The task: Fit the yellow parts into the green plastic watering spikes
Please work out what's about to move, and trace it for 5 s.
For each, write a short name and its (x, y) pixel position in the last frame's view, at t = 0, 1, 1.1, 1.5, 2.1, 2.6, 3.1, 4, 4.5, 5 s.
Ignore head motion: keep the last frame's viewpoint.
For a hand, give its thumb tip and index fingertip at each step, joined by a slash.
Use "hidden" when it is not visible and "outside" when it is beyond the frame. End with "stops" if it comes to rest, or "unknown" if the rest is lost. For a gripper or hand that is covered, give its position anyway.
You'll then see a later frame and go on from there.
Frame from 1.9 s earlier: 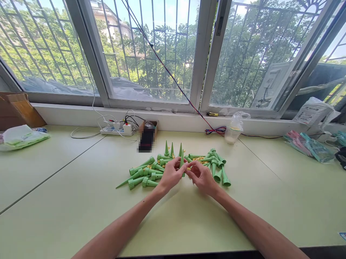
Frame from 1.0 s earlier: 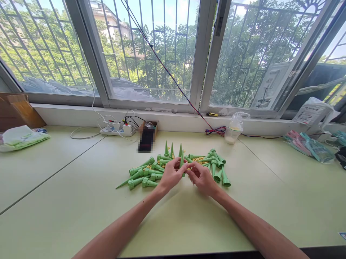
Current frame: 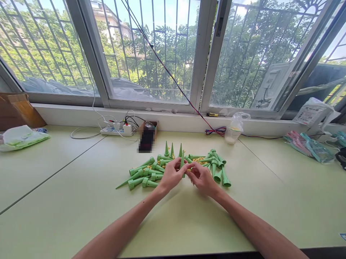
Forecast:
green plastic watering spike: (182, 163) (183, 163) (183, 163) (183, 163) (183, 163) (183, 163) (183, 162) (186, 163) (188, 165) (195, 158)
left hand: (190, 164)/(189, 165) (190, 165)/(189, 167) (190, 164)/(189, 166) (189, 165)/(188, 166) (189, 165)/(188, 167) (190, 164)/(188, 168) (189, 163)/(184, 170) (190, 164)/(187, 172) (191, 166)/(191, 172) (180, 157)/(183, 161)
right hand: (186, 171)/(187, 172) (187, 171)/(187, 173) (187, 171)/(187, 173) (187, 171)/(186, 174) (187, 170)/(187, 174) (187, 170)/(189, 178) (188, 169)/(193, 180) (188, 169)/(189, 173) (189, 169)/(190, 175) (198, 161)/(197, 165)

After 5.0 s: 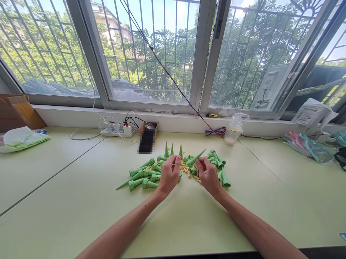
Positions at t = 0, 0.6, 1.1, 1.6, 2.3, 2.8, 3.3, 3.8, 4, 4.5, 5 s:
green plastic watering spike: (195, 159) (195, 159) (195, 160) (199, 161) (188, 145) (188, 152) stops
left hand: (180, 157)/(183, 162) (190, 166)/(189, 162) (190, 167)/(191, 164) (191, 167)/(192, 168) (198, 181)/(194, 188) (198, 182)/(194, 190) (197, 181)/(192, 190) (194, 180)/(190, 187) (192, 177)/(192, 183) (192, 178)/(193, 182) (193, 176)/(188, 184)
right hand: (198, 161)/(197, 166) (197, 162)/(197, 166) (202, 157)/(201, 162) (204, 158)/(204, 162) (189, 139)/(190, 143) (189, 147)/(188, 149) (195, 149)/(194, 150) (191, 166)/(192, 170) (192, 171)/(191, 171) (193, 172)/(189, 172) (191, 169)/(188, 170)

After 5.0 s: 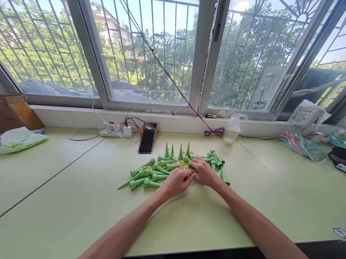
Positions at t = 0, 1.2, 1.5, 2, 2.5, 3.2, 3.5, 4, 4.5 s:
green plastic watering spike: (192, 169) (183, 164) (180, 160) (181, 159) (179, 159) (179, 159) (180, 159) (184, 162) (185, 170)
small yellow valve part: hidden hidden hidden hidden hidden hidden hidden (189, 170) (194, 162)
left hand: (194, 175)/(188, 184) (189, 163)/(186, 160) (184, 160)/(180, 154) (186, 158)/(182, 161) (185, 159)/(181, 163) (185, 160)/(182, 162) (186, 160)/(182, 161) (190, 166)/(186, 168) (191, 172)/(189, 174)
right hand: (191, 169)/(188, 170) (186, 171)/(184, 160) (188, 169)/(185, 157) (191, 166)/(188, 166) (186, 175)/(184, 169) (188, 174)/(185, 172) (187, 172)/(186, 172) (189, 170)/(186, 172) (194, 162)/(192, 164)

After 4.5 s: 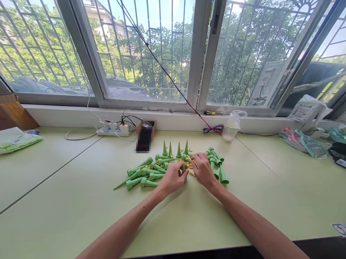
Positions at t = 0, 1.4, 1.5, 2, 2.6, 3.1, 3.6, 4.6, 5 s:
green plastic watering spike: (183, 169) (184, 175) (184, 175) (184, 175) (184, 175) (184, 175) (186, 172) (186, 172) (179, 157)
small yellow valve part: (192, 160) (185, 162) (186, 163) (194, 158) stops
left hand: (189, 171)/(187, 172) (183, 159)/(185, 160) (184, 160)/(186, 160) (189, 166)/(185, 170) (187, 167)/(181, 175) (188, 169)/(181, 175) (188, 171)/(183, 176) (186, 174)/(184, 177) (183, 158)/(180, 163)

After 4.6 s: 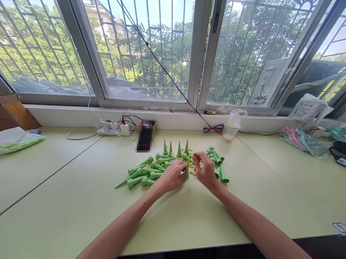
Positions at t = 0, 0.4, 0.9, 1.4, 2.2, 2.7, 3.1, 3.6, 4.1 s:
green plastic watering spike: (187, 170) (179, 156) (179, 157) (181, 158) (181, 157) (182, 158) (181, 158) (182, 157) (185, 156)
small yellow valve part: (193, 156) (193, 156) (189, 158) (187, 159) (187, 161) (186, 163) (186, 163) (185, 162) (188, 160)
left hand: (186, 173)/(184, 176) (184, 157)/(180, 162) (185, 157)/(180, 162) (185, 158)/(179, 164) (185, 160)/(179, 165) (184, 162)/(181, 165) (183, 162)/(182, 163) (183, 162)/(182, 162) (185, 159)/(186, 158)
right hand: (195, 157)/(193, 158) (194, 157)/(193, 158) (190, 160)/(188, 162) (190, 160)/(187, 162) (189, 161)/(187, 163) (188, 162)/(187, 164) (188, 163)/(187, 166) (188, 162)/(186, 165) (191, 159)/(188, 161)

